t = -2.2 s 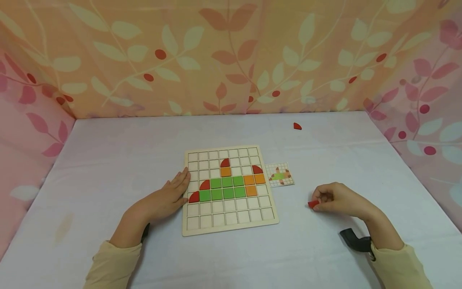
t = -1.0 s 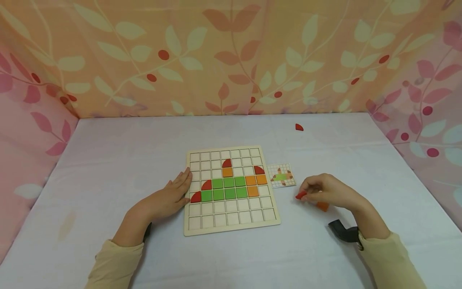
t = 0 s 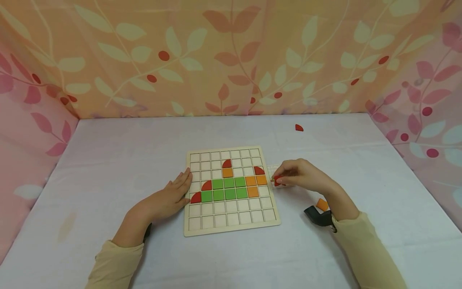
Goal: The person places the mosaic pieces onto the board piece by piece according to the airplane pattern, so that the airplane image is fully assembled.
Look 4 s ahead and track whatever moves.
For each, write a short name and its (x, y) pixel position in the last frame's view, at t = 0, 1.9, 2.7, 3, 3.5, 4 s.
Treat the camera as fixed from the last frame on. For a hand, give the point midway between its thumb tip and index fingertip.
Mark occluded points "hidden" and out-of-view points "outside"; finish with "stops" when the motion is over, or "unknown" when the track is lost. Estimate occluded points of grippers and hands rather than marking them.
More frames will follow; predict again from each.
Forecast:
red quarter-circle mosaic piece: (277, 181) (263, 190) stops
right hand: (275, 182) (264, 188) (265, 187) (266, 188) (275, 184) (300, 188)

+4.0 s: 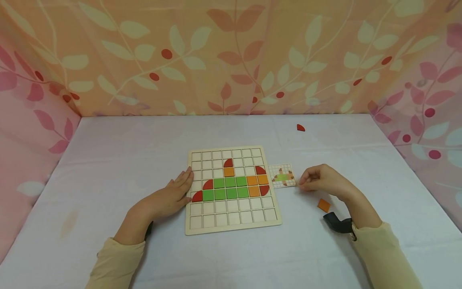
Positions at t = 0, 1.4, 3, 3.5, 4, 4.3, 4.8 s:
orange square mosaic piece: (323, 206) (322, 208) (296, 202) (282, 197) (264, 198) (253, 199) (237, 203)
right hand: (301, 188) (323, 211) (296, 202) (283, 198) (264, 197) (254, 198) (238, 202)

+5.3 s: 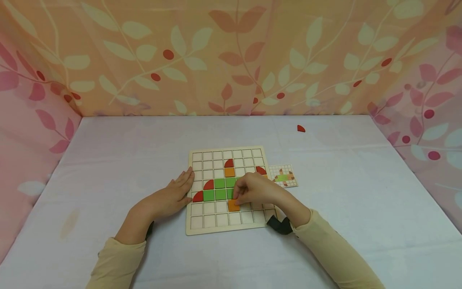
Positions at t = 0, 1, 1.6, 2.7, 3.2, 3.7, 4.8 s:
right hand: (234, 205) (234, 205) (236, 203) (295, 137) (304, 132) (304, 130) (299, 129)

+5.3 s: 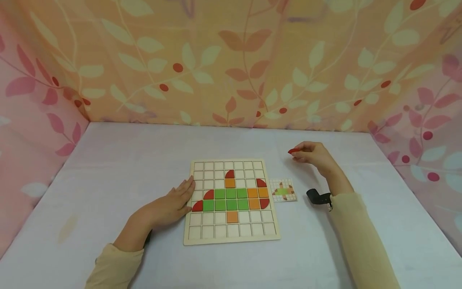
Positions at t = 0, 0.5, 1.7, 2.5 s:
red quarter-circle mosaic piece: (293, 151) (276, 174) (233, 229) (233, 230)
right hand: (293, 152) (276, 176) (234, 227) (236, 229)

